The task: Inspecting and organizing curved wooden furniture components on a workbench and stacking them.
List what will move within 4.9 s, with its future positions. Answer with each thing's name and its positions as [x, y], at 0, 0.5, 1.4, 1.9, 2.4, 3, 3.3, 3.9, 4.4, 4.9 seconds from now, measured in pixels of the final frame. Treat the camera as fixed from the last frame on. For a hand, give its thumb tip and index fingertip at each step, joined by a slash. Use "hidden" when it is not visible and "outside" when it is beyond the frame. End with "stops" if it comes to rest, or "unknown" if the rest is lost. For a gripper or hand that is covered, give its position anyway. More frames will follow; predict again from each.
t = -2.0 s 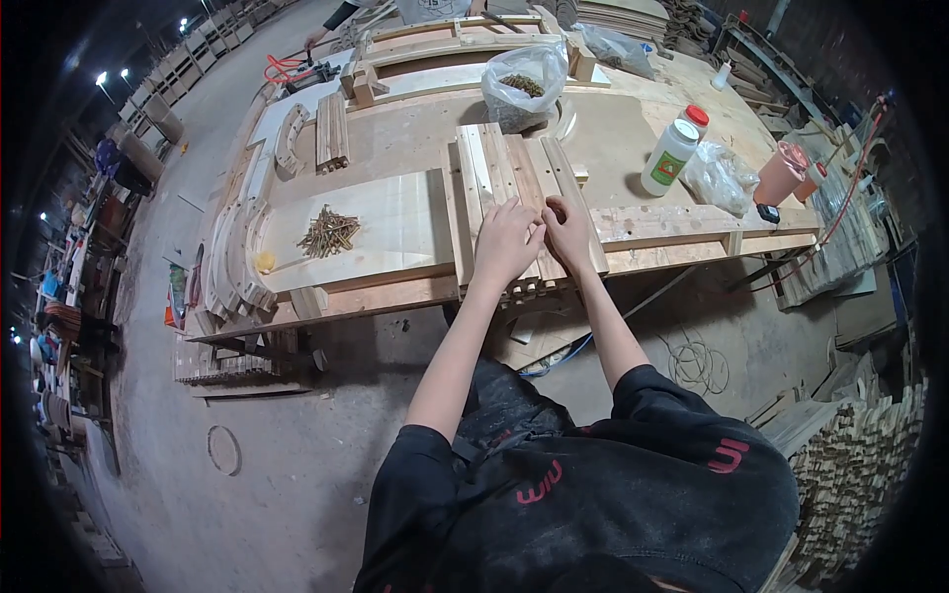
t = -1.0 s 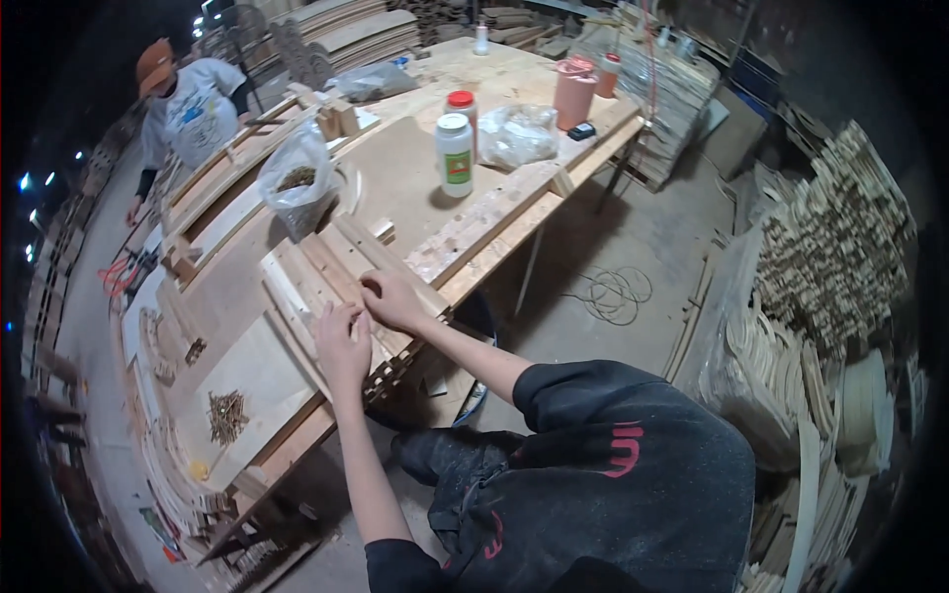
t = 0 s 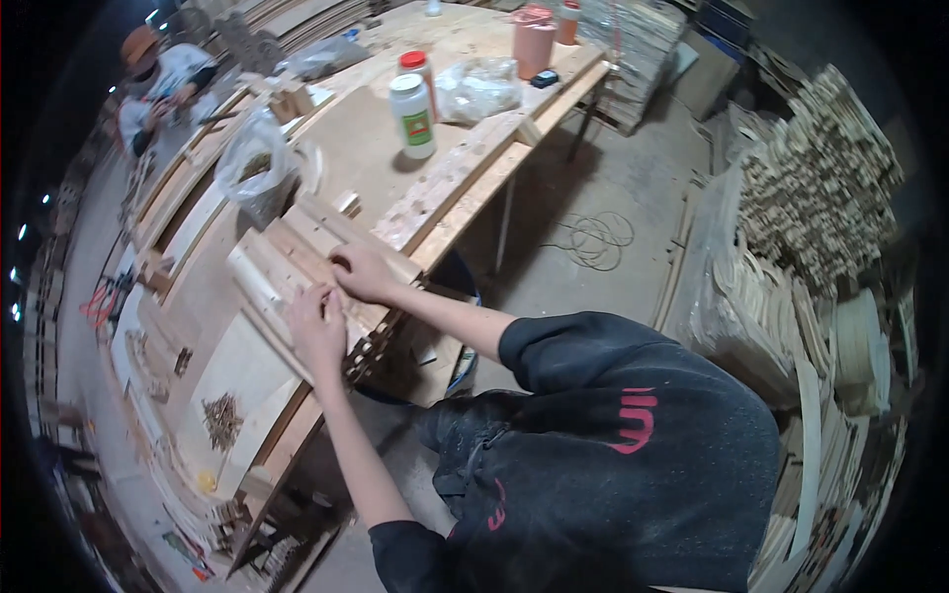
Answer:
left hand: [333, 296]/[327, 290] [339, 294]/[333, 290] [291, 382]/[297, 369] [331, 426]/[342, 430] [347, 449]/[360, 451] [325, 453]/[345, 451] [322, 464]/[334, 462] [366, 548]/[376, 547] [378, 556]/[383, 563] [388, 520]/[386, 527]
right hand: [334, 269]/[333, 259] [340, 265]/[337, 256] [351, 251]/[345, 245] [372, 236]/[368, 233] [396, 206]/[395, 206] [401, 207]/[398, 210] [394, 202]/[397, 206] [296, 264]/[304, 224] [446, 507]/[453, 483] [534, 533]/[543, 528]

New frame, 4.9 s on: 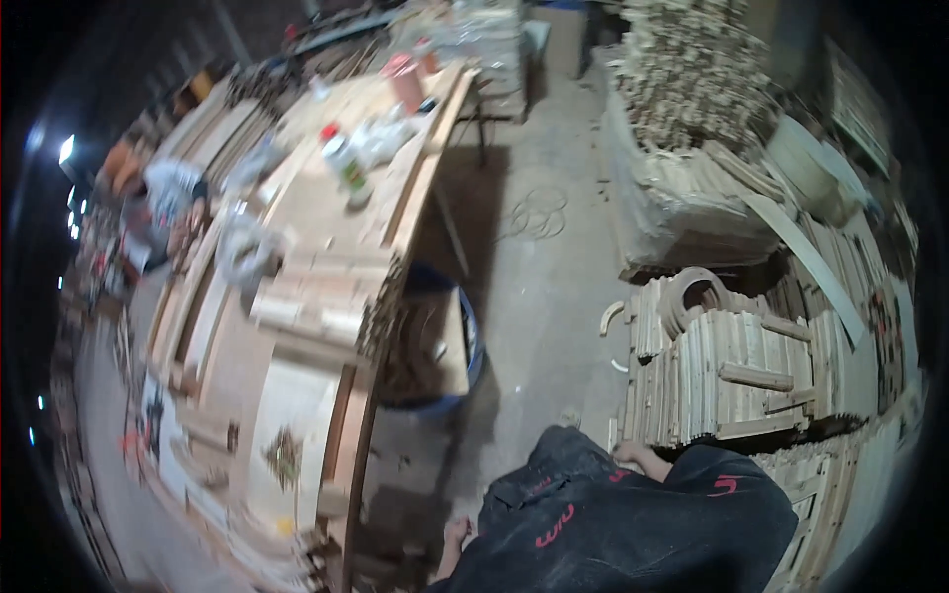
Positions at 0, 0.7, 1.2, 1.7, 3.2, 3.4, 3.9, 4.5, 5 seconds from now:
left hand: [469, 516]/[472, 526] [528, 367]/[520, 372] [503, 329]/[496, 333] [545, 251]/[544, 252] [581, 132]/[579, 139] [569, 147]/[566, 154] [545, 190]/[541, 197] [549, 187]/[547, 193] [552, 188]/[548, 194]
right hand: [605, 459]/[613, 454] [619, 398]/[622, 394] [615, 345]/[616, 349] [633, 210]/[639, 204] outside outside outside outside outside

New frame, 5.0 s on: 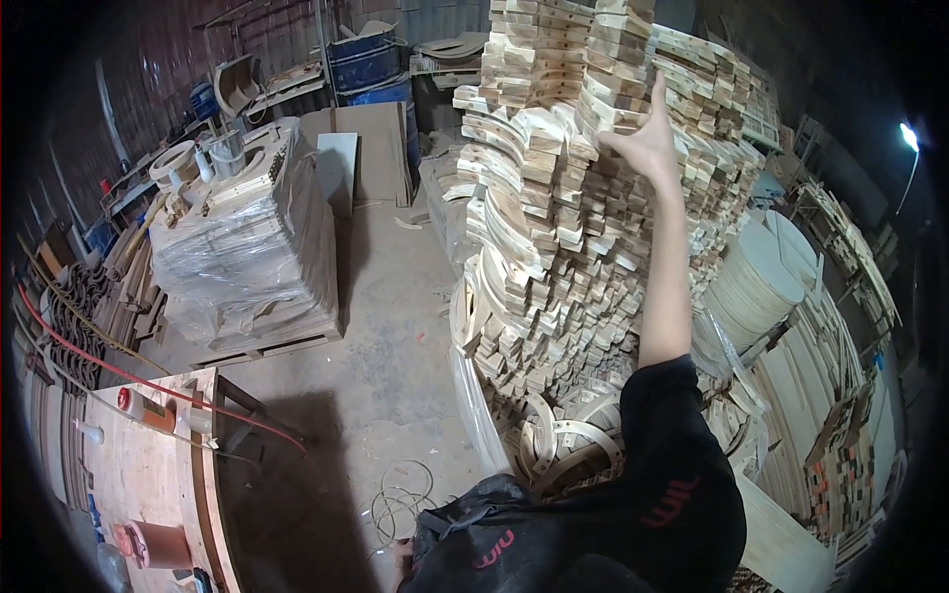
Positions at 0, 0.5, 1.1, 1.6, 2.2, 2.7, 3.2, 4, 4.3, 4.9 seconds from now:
stack of curved wooden pieces: [618, 68] [622, 84] [622, 91] [622, 85] [704, 185] [592, 365] [391, 508] outside outside hidden
left hand: [415, 535]/[413, 536] [413, 546]/[412, 549] [414, 541]/[417, 544] [409, 531]/[415, 535] [404, 360]/[418, 349] [372, 309]/[460, 301] unknown
right hand: [602, 131]/[666, 73] [659, 106]/[674, 96] [656, 74]/[614, 107] [650, 78]/[615, 101] [754, 216]/[705, 210] [614, 397]/[550, 340] [512, 508]/[438, 493] outside outside unknown

